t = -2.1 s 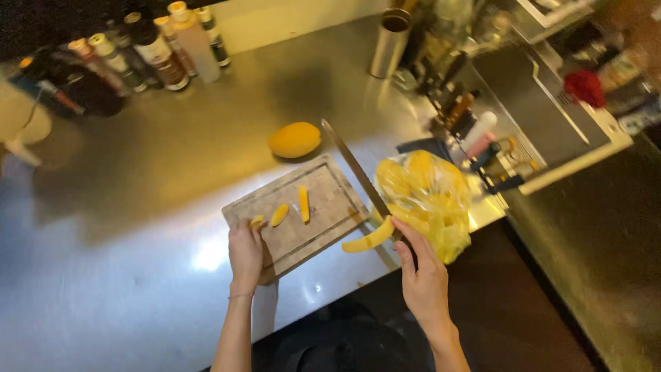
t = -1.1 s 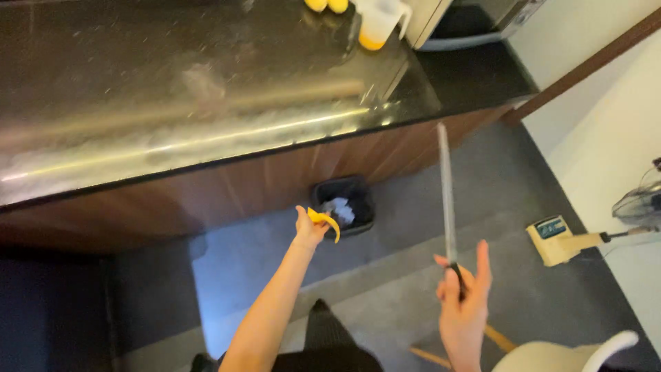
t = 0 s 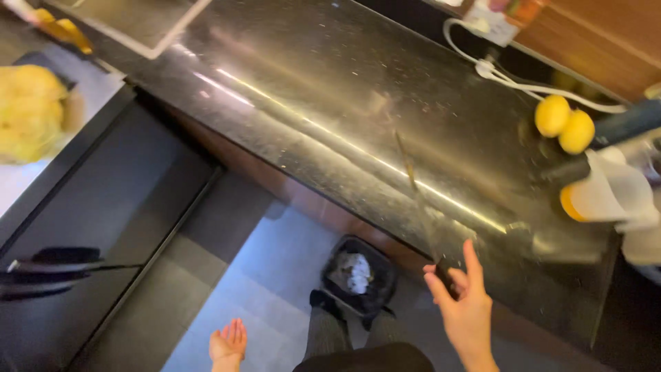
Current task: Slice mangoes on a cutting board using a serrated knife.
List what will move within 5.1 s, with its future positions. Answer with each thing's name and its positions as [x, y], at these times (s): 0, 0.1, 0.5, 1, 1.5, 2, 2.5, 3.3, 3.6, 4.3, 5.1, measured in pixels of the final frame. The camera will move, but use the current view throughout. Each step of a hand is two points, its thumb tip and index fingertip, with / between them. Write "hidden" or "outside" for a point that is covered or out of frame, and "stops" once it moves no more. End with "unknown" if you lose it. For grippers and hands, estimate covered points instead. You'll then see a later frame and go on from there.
serrated knife with black handle: [426, 219] [393, 212] [314, 194] [234, 136] [72, 125] outside outside outside outside outside outside
left hand: [215, 327]/[226, 321] [201, 316]/[213, 307] [179, 316]/[189, 304] outside outside outside outside outside outside outside outside
right hand: [432, 278]/[471, 242] [403, 277]/[437, 238] [348, 251]/[347, 225] [286, 175]/[275, 170] [117, 176]/[120, 180] outside outside outside outside outside outside

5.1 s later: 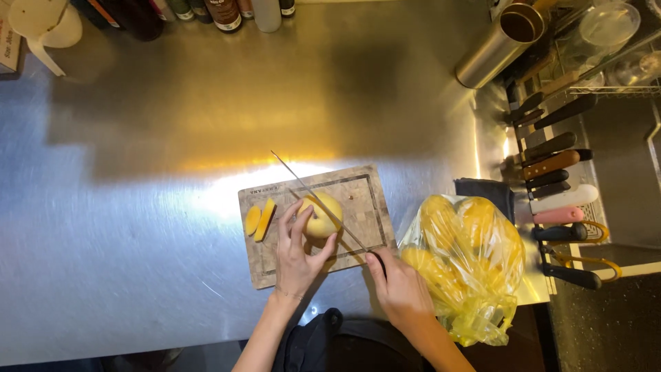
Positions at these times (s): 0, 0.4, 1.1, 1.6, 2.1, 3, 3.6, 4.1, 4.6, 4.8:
serrated knife with black handle: [333, 216] [341, 222] [311, 158] [292, 233] outside [371, 229] [352, 204] [349, 207] [340, 195] [334, 190]
yellow mango (main piece): [321, 215] [314, 210] [316, 216] [310, 256] [327, 255] [321, 217] [335, 195] [332, 188] [331, 185] [328, 183]
left hand: [333, 237]/[309, 205] [328, 233]/[306, 208] [306, 224]/[303, 223] [274, 276]/[279, 273] outside [324, 241]/[308, 195] [332, 199]/[309, 174] [326, 193]/[303, 179] stops
right hand: [370, 256]/[374, 258] [370, 257]/[378, 255] [312, 241]/[328, 196] [316, 295]/[326, 268] outside [375, 278]/[372, 283] [395, 238]/[393, 233] [390, 244]/[403, 247] [374, 230]/[393, 240] [367, 222]/[386, 231]

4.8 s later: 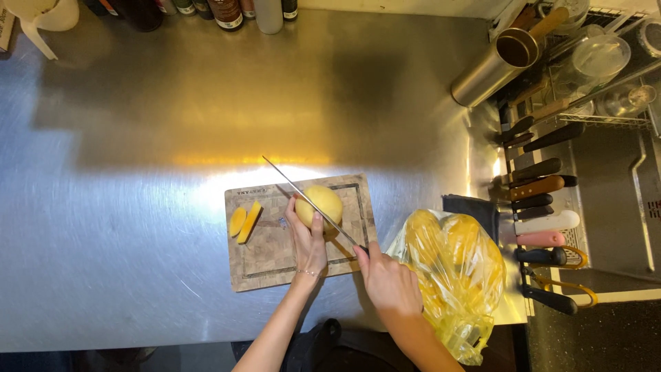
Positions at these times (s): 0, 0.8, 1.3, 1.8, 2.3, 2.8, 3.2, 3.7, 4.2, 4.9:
serrated knife with black handle: [324, 215] [327, 204] [333, 209] [332, 203] [336, 206] [338, 219] [334, 215] [338, 238] [337, 243] [397, 232]
yellow mango (main piece): [319, 208] [324, 206] [323, 202] [324, 200] [325, 198] [321, 193] [323, 197] [327, 215] [313, 217] [289, 117]
left hand: [318, 214]/[295, 197] [329, 209]/[303, 197] [325, 201]/[302, 195] [322, 197]/[303, 195] [325, 190]/[303, 193] [314, 188]/[300, 192] [314, 191]/[299, 191] [322, 215]/[304, 207] [301, 212]/[296, 206] [267, 117]/[272, 115]
right hand: [355, 250]/[373, 260] [353, 234]/[368, 242] [356, 237]/[370, 240] [345, 223]/[359, 231] [350, 239]/[365, 246] [352, 242]/[360, 244] [352, 238]/[361, 242] [352, 268]/[359, 269] [354, 279]/[362, 278] [410, 276]/[394, 283]

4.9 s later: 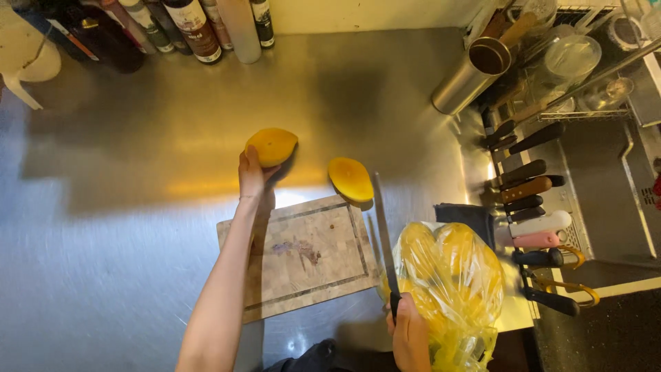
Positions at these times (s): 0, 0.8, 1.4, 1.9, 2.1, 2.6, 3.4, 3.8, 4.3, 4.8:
serrated knife with black handle: [388, 253] [394, 247] [291, 293] [237, 273] [246, 251] [238, 249] [250, 270] [240, 283] [240, 296] [236, 305]
mango cheek: [350, 180] [350, 202] [301, 269] [278, 217] [285, 204] [284, 224] [302, 242] [297, 249] [301, 259] [301, 268]
left hand: [250, 147]/[257, 144] [335, 227]/[345, 186] [264, 259]/[306, 246] [240, 210]/[281, 193] [254, 197]/[286, 185] [267, 221]/[284, 211] [274, 231]/[307, 216] [272, 231]/[309, 220] [278, 238]/[306, 228] [276, 247]/[309, 232]
right hand: [403, 299]/[389, 306] [399, 285]/[381, 288] [350, 347]/[346, 304] [323, 314]/[318, 274] [326, 298]/[318, 259] [318, 301]/[319, 268] [330, 326]/[339, 287] [331, 337]/[335, 295] [332, 345]/[333, 299] [333, 354]/[331, 302]

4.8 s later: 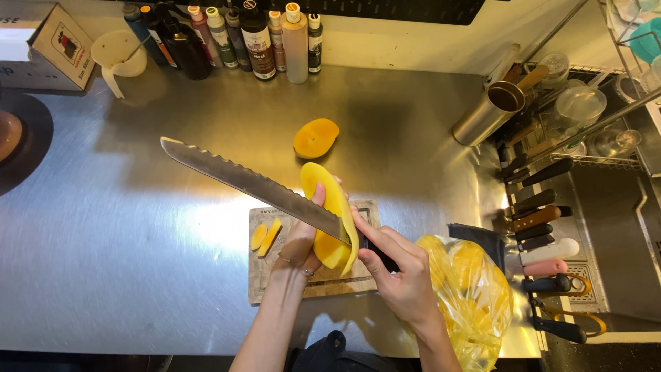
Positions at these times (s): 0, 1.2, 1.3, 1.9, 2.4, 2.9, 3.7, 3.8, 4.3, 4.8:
serrated knife with black handle: [289, 203] [301, 189] [302, 188] [305, 184] [348, 168] [349, 192] [267, 208] [267, 208] [263, 204] [259, 204]
mango cheek: [328, 215] [338, 256] [337, 258] [336, 264] [313, 228] [294, 202] [306, 201] [305, 202] [310, 209] [315, 215]
thin mango peel strip: hidden hidden hidden hidden [362, 227] [346, 232] [366, 215] stops
left hand: [315, 187]/[339, 185] [343, 229]/[357, 212] [346, 234]/[357, 214] [346, 245]/[362, 237] [323, 210]/[327, 213] [277, 178]/[303, 189] [277, 176]/[307, 180] [277, 177]/[307, 180] [288, 180]/[317, 183] [294, 179]/[324, 189]
right hand: [354, 250]/[356, 212] [366, 242]/[368, 202] [367, 242]/[368, 201] [371, 237]/[364, 205] [381, 217]/[381, 193] [368, 235]/[373, 210] [329, 263]/[328, 228] [329, 263]/[328, 229] [330, 260]/[331, 225] [334, 259]/[335, 223]

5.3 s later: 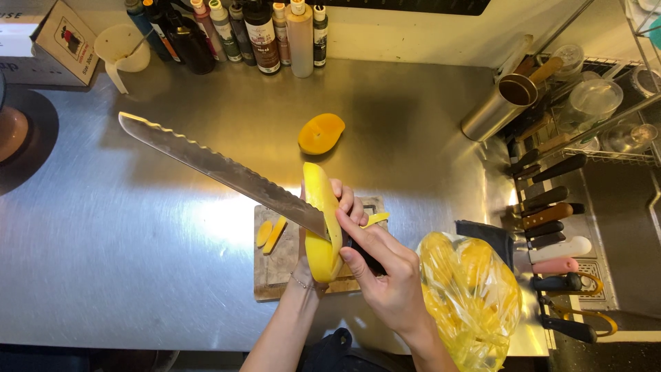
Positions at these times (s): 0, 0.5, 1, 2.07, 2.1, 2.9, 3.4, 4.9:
serrated knife with black handle: [260, 192] [265, 192] [264, 193] [291, 172] [290, 175] [314, 187] [314, 184] [264, 211]
mango cheek: [322, 221] [332, 214] [330, 217] [335, 248] [335, 249] [324, 260] [320, 256] [294, 201]
mango peel strip: hidden hidden hidden hidden hidden [360, 248] [356, 244] [354, 218]
left hand: [304, 185]/[335, 196] [315, 228]/[350, 191] [310, 236]/[353, 196] [316, 268]/[349, 204] [316, 269]/[349, 204] [312, 270]/[345, 228] [305, 269]/[346, 227] [270, 200]/[290, 183]
right hand: [339, 252]/[343, 213] [348, 245]/[349, 206] [351, 243]/[350, 206] [378, 235]/[374, 196] [378, 236]/[374, 196] [374, 245]/[372, 222] [373, 241]/[367, 217] [327, 259]/[323, 226]

